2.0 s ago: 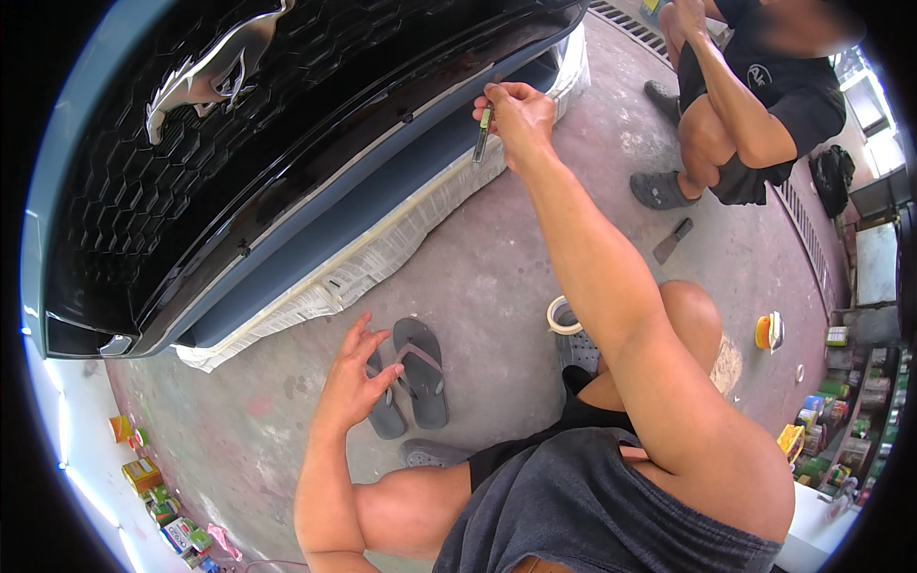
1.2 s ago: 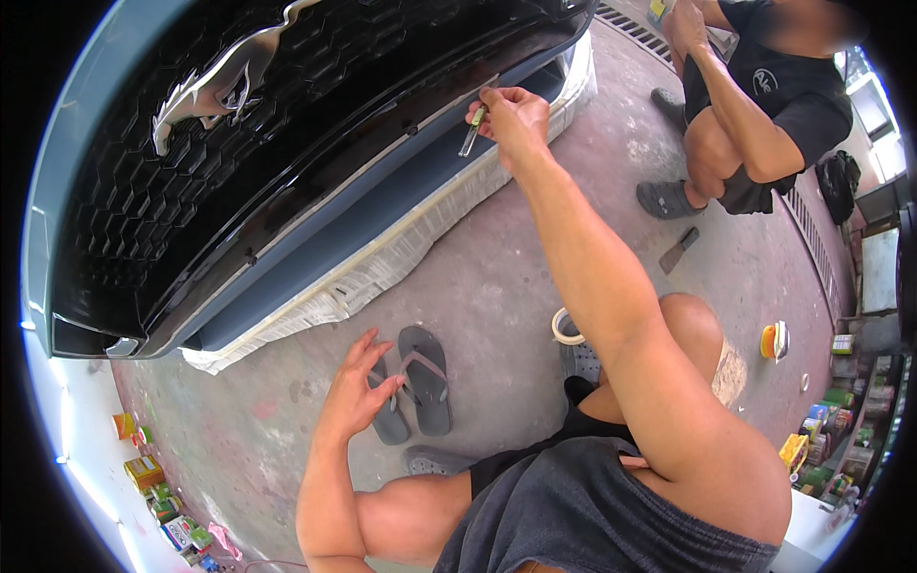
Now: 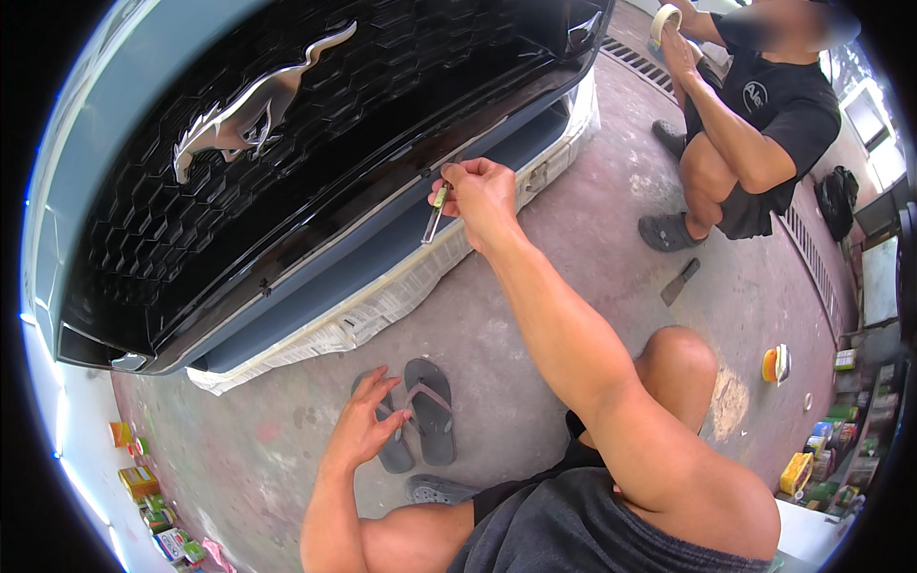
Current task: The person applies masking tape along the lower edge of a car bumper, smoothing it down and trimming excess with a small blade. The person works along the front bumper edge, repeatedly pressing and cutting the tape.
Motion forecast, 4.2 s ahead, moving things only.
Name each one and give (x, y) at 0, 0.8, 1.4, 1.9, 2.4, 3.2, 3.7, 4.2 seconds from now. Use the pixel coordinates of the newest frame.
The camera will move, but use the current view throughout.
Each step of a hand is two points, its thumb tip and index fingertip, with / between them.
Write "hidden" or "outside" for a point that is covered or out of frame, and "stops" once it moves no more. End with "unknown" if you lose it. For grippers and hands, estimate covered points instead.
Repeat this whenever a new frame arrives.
slim metal utility knife: (436, 213) (454, 222) (468, 229) (501, 238) (457, 210) (433, 197) (431, 198) (446, 221)
right hand: (447, 162)/(449, 170) (501, 147)/(475, 144) (516, 149)/(489, 158) (508, 187)/(492, 194) (470, 159)/(469, 161) (456, 154)/(457, 158) (453, 157)/(454, 163) (459, 166)/(462, 171)

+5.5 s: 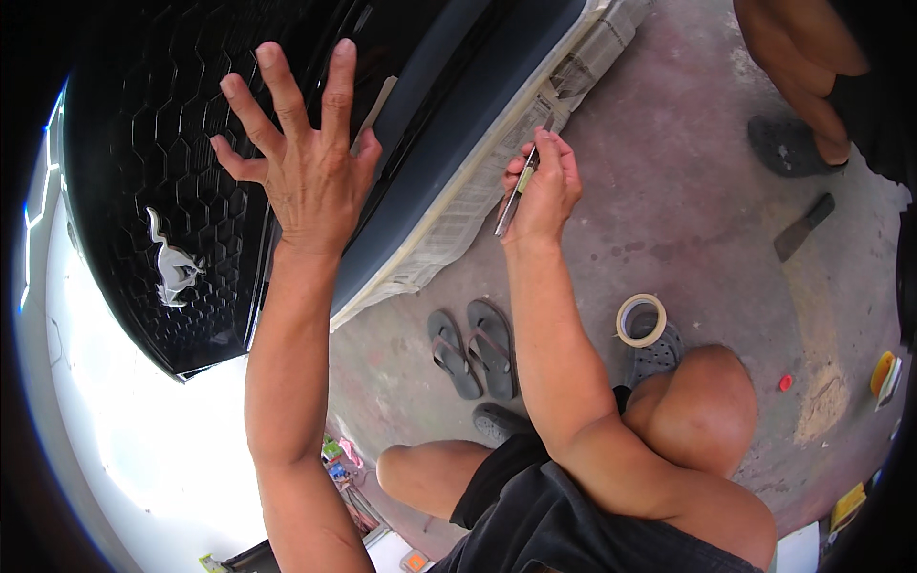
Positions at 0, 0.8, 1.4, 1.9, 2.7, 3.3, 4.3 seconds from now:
slim metal utility knife: (521, 185) (529, 183) (547, 177) (536, 180) (535, 182) (551, 177) (544, 178)
left hand: (367, 133)/(362, 50) (366, 138)/(343, 46) (350, 155)/(320, 63) (353, 157)/(310, 80) (361, 140)/(316, 80) (350, 159)/(318, 73) (355, 154)/(338, 60)
right hand: (544, 129)/(539, 134) (552, 126)/(545, 129) (575, 120)/(568, 122) (563, 123)/(556, 125) (561, 125)/(557, 127) (579, 118)/(574, 119) (572, 122)/(565, 123)

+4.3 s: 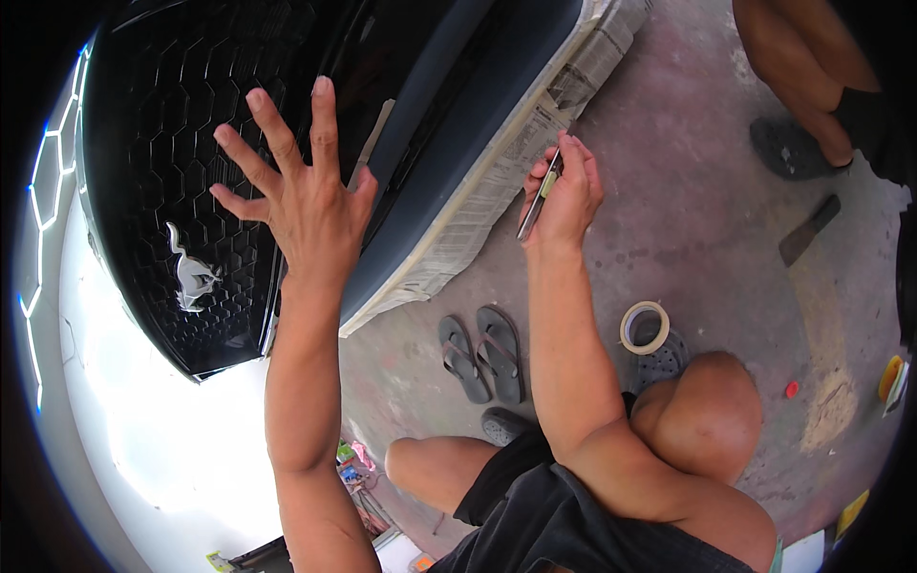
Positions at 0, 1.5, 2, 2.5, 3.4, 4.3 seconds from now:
slim metal utility knife: (545, 189) (554, 190) (512, 278) (505, 337) (502, 329) (502, 329)
roll of masking tape: (643, 327) (643, 327) (643, 327) (643, 327) (524, 286) (394, 337)
left hand: (361, 170)/(338, 85) (379, 136)/(354, 76) (369, 343)/(322, 353) (401, 355)/(348, 341) (421, 348)/(395, 314) (429, 311)/(413, 271)
right hand: (569, 134)/(563, 135) (579, 135)/(575, 138) (530, 225)/(532, 222) (520, 297)/(524, 286) (550, 270)/(540, 240) (462, 327)/(420, 269)

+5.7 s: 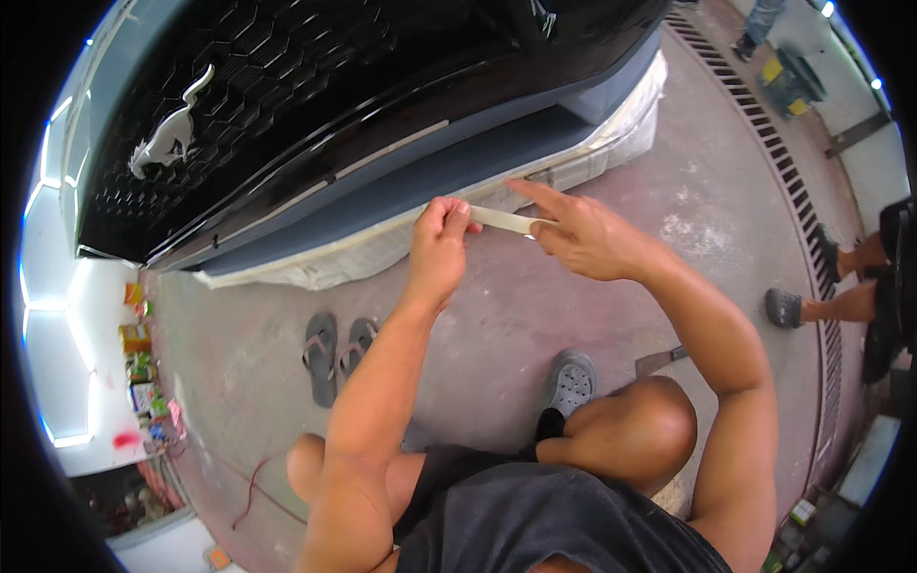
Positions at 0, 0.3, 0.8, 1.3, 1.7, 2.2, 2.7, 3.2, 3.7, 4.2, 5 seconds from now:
roll of masking tape: (542, 229) (488, 213) (465, 215) (515, 247) (564, 330) stops
short strip of masking tape: (499, 219) (450, 216) (431, 219) (477, 245) (445, 245) (493, 243) (484, 243) (482, 187) (482, 130) (478, 124) (474, 128)
left hand: (462, 206)/(470, 214) (454, 211)/(430, 220) (436, 215)/(400, 230) (481, 248)/(457, 250) (447, 251)/(424, 251) (489, 253)/(467, 248) (484, 253)/(461, 248) (455, 209)/(452, 199) (444, 156)/(452, 143) (436, 150)/(448, 135) (434, 153)/(445, 141)
right hand: (539, 235)/(512, 183) (495, 224)/(474, 171) (471, 230)/(443, 176) (506, 253)/(509, 261) (544, 348)/(540, 332) (536, 238)/(527, 221) (516, 236)/(517, 231) (518, 178)/(516, 170) (521, 122)/(512, 114) (516, 118)/(508, 111) (519, 117)/(514, 118)

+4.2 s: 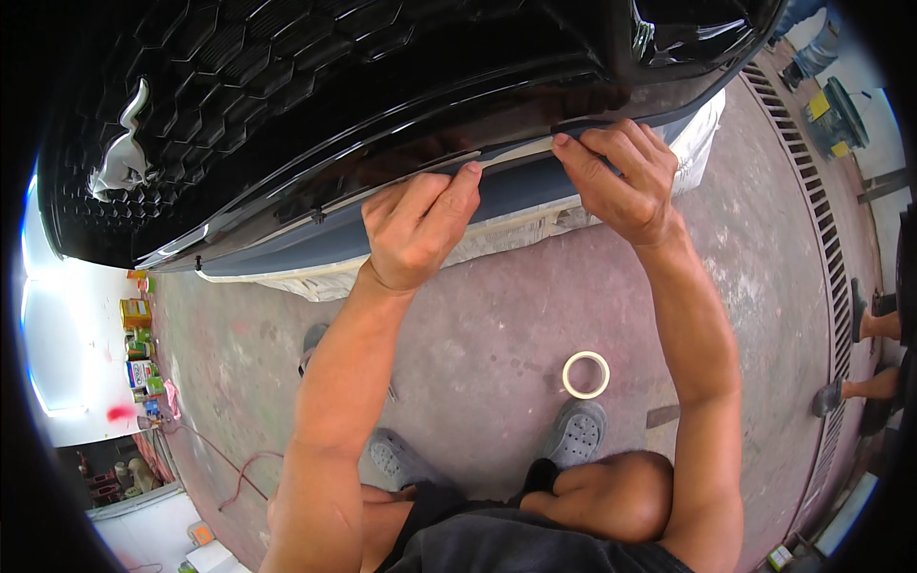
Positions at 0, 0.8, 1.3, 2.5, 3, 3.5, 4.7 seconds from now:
short strip of masking tape: (517, 152) (511, 156) (513, 156) (524, 181) (509, 161) (509, 159) (516, 154)
left hand: (460, 177)/(477, 165) (457, 182)/(472, 171) (464, 183)/(468, 172) (494, 203)/(488, 194) (462, 179)/(465, 168) (460, 181)/(465, 169) (467, 180)/(472, 166)
right hand: (566, 148)/(559, 141) (570, 146)/(566, 150) (566, 147)/(564, 150) (568, 182)/(565, 175) (561, 159)/(558, 154) (558, 153)/(557, 150) (568, 148)/(565, 148)

